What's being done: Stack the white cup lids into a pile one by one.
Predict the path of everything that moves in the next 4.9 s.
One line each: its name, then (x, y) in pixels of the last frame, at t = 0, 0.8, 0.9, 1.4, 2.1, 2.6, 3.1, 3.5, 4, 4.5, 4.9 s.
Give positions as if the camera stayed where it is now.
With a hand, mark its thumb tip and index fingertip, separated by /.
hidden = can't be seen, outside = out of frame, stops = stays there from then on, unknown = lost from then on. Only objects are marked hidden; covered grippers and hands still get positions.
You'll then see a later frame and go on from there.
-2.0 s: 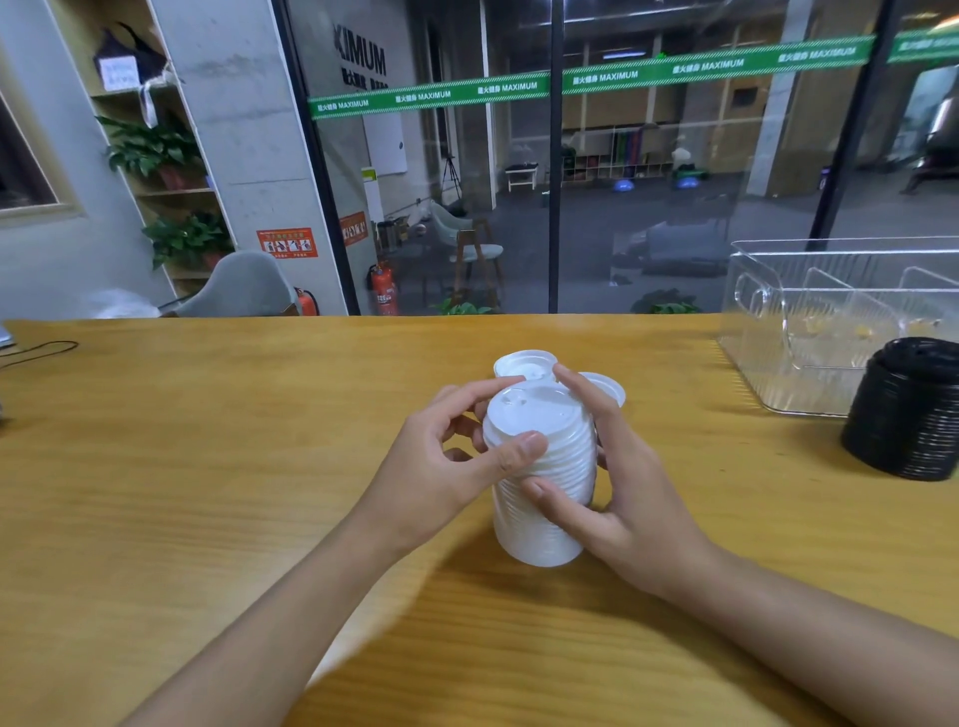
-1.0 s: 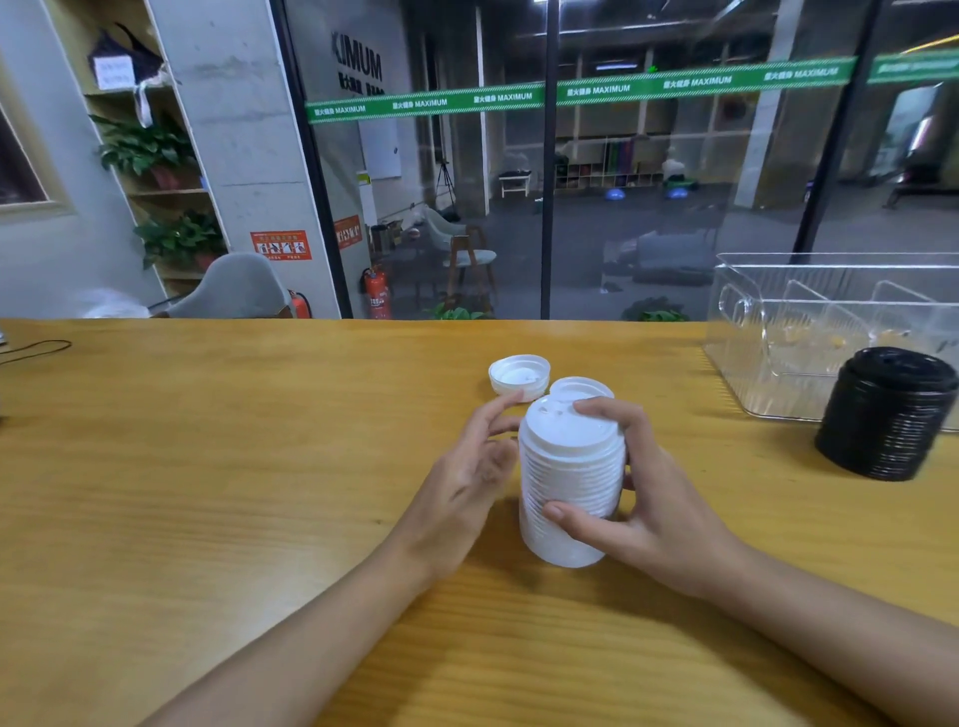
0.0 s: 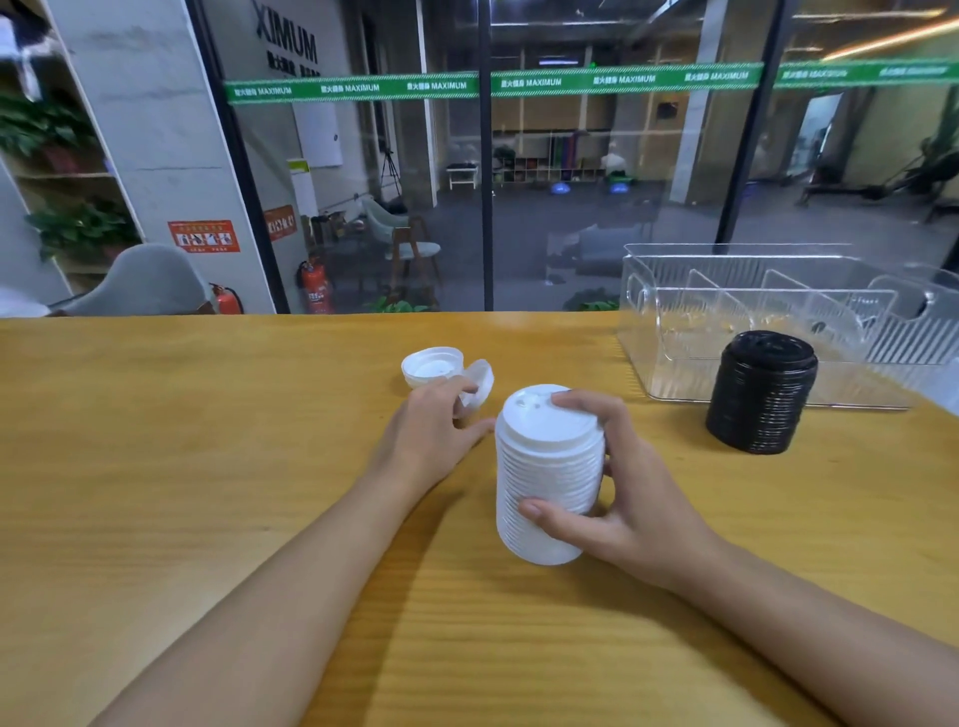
stack of white cup lids: (548, 477) (548, 479) (543, 481) (534, 494) (535, 495) (536, 494) stops
white cup lid: (474, 387) (470, 380) (492, 391) (526, 424) (532, 424) stops
white cup lid: (432, 363) (432, 363) (432, 363) (432, 363) (432, 363) (432, 363) (432, 363) (432, 363) (438, 365) (439, 387) (437, 413)
left hand: (484, 423)/(476, 398) (472, 397)/(450, 340) (499, 409)/(472, 354) (514, 464)/(513, 381) (517, 467)/(509, 373) (548, 464)/(525, 391) (542, 457)/(528, 394) (455, 439)/(453, 393) (426, 394)/(432, 360) (427, 415)/(433, 411) (425, 441)/(432, 435)
right hand: (525, 508)/(556, 405) (539, 477)/(557, 405) (534, 479)/(559, 389) (531, 490)/(555, 390) (528, 491)/(551, 398) (534, 489)/(563, 373) (528, 493)/(550, 411) stops

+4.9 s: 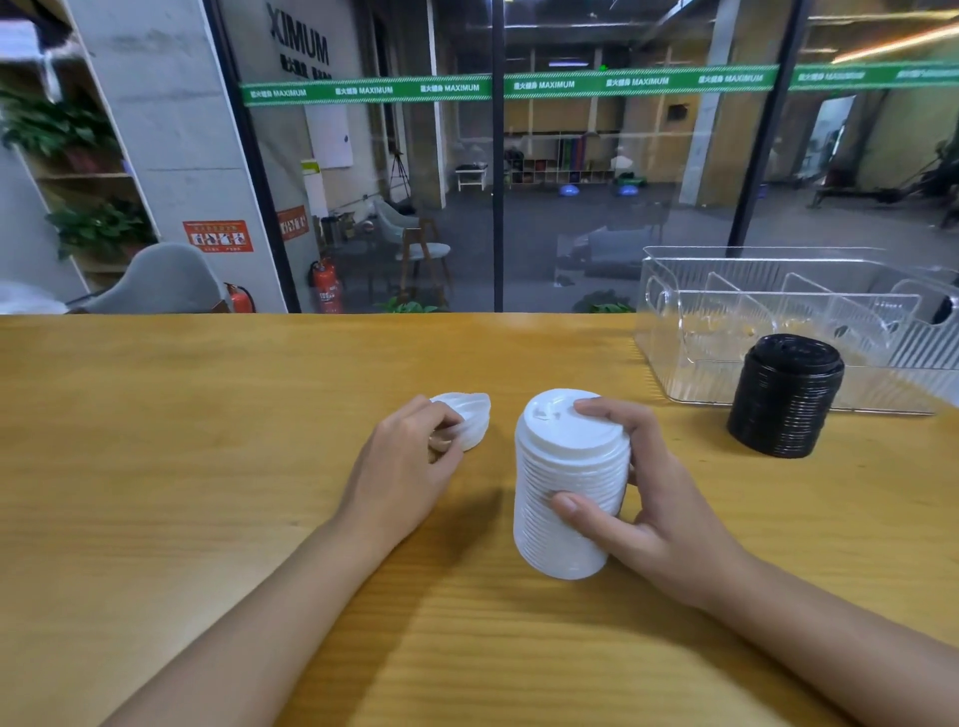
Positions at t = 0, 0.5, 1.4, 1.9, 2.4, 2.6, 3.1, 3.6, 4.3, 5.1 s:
white cup lid: (462, 412) (490, 371) (572, 416) (566, 412) (574, 415) (573, 416) (574, 418) (577, 419) (587, 418) hidden
white cup lid: hidden (441, 412) (441, 412) (441, 412) (441, 412) (441, 412) (453, 415) (456, 424) (518, 382) (563, 409)
left hand: (449, 440)/(456, 434) (456, 368)/(478, 367) (562, 461)/(534, 359) (567, 448)/(545, 380) (589, 455)/(563, 391) (587, 461)/(560, 393) (461, 452)/(466, 418) (462, 449)/(448, 438) (494, 376)/(495, 350) (564, 445)/(543, 363)
right hand: (558, 497)/(580, 412) (565, 479)/(580, 407) (562, 485)/(603, 370) (562, 483)/(590, 383) (566, 477)/(579, 405) (565, 478)/(580, 409) (557, 495)/(580, 404) (557, 498)/(579, 406) (570, 471)/(588, 373) (571, 474)/(602, 371)

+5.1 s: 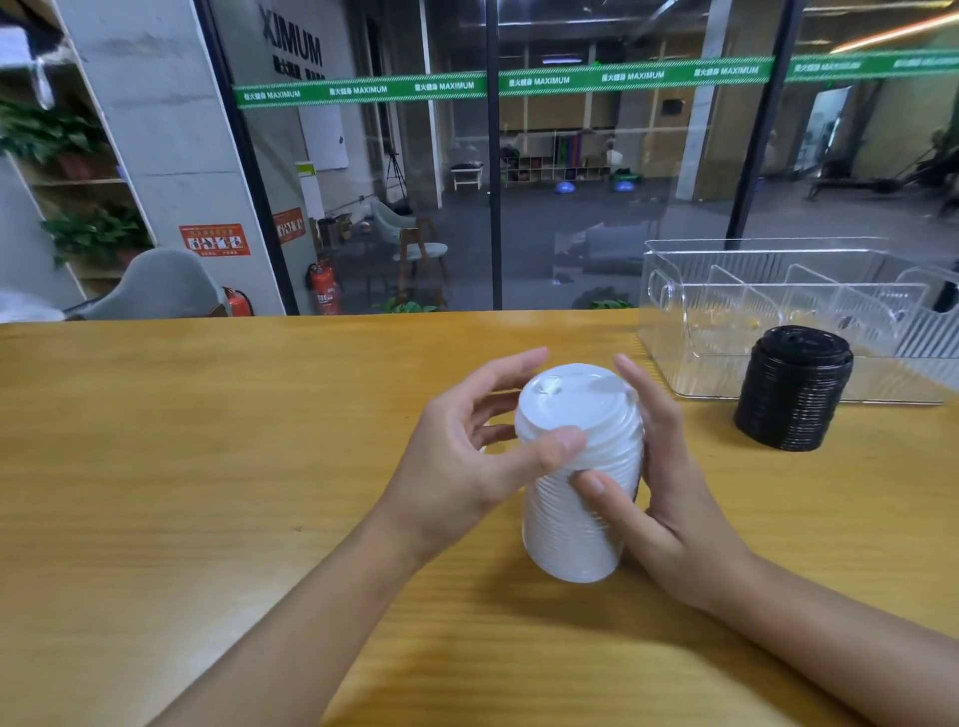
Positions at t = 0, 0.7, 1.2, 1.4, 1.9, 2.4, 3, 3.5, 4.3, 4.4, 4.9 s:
white cup lid: (434, 440) (434, 440) (434, 440) (434, 440) (452, 431) (477, 404) (509, 356) (570, 388) (586, 401) stops
left hand: (575, 443)/(550, 360) (613, 431)/(566, 394) (607, 441)/(562, 392) (589, 431)/(565, 393) (470, 460)/(481, 430) (474, 425)/(478, 357) (469, 364)/(476, 320) (564, 414)/(544, 362) (584, 429)/(559, 365) (582, 432)/(560, 373) (579, 445)/(560, 375)
right hand: (581, 473)/(611, 366) (581, 467)/(593, 390) (584, 464)/(592, 394) (577, 464)/(594, 392) (579, 469)/(590, 395) (581, 471)/(590, 393) (580, 470)/(591, 393) (579, 471)/(604, 364) (619, 432)/(603, 380) (621, 423)/(593, 365) (618, 430)/(591, 369)

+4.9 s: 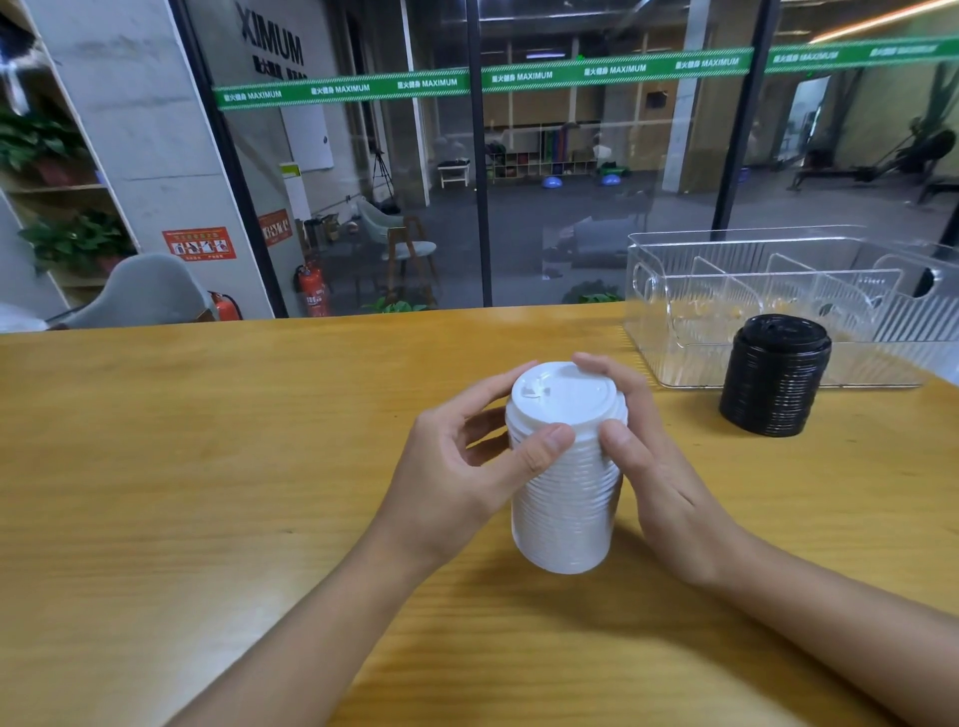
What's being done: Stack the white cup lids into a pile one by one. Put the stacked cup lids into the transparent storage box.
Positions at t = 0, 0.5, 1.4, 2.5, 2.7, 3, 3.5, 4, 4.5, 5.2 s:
stack of white cup lids: (565, 472) (569, 473) (567, 471) (512, 360) (500, 310) (529, 231) (715, 160) (741, 216) (711, 256) (686, 285)
white cup lid: (565, 397) (571, 399) (568, 400) (540, 330) (526, 289) (553, 220) (740, 144) (752, 206) (711, 248) (687, 275)
left hand: (562, 438)/(543, 369) (569, 435)/(557, 358) (566, 445)/(523, 339) (506, 435)/(494, 356) (493, 383)/(486, 320) (528, 298)/(511, 254) (706, 223)/(679, 184) (741, 269)/(701, 234) (725, 276)/(672, 240) (690, 260)/(645, 223)
right hand: (600, 422)/(573, 362) (606, 422)/(579, 371) (603, 427)/(601, 329) (512, 400)/(510, 302) (498, 341)/(497, 264) (527, 248)/(523, 183) (732, 160)/(706, 106) (735, 206)/(733, 166) (693, 270)/(696, 237) (674, 303)/(672, 255)

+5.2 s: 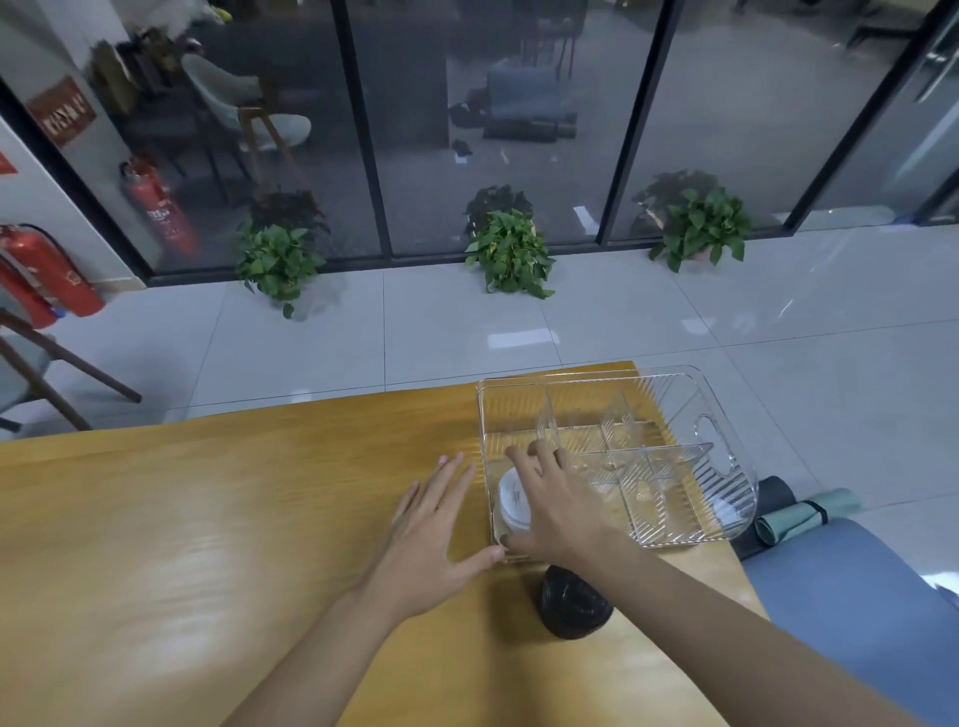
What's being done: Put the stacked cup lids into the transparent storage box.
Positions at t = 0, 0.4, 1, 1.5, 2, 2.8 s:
stack of black cup lids: (575, 600) (575, 600) (564, 608) (576, 616) (649, 508) (591, 501)
left hand: (503, 544)/(474, 453) (507, 513)/(496, 451) (485, 601)/(492, 569) (584, 656)/(573, 610) (625, 537)/(630, 482) (582, 536)/(581, 474)
right hand: (499, 537)/(510, 448) (553, 609)/(584, 530) (553, 641)/(566, 562) (560, 651)/(574, 561) (625, 538)/(663, 470) (574, 522)/(601, 468)

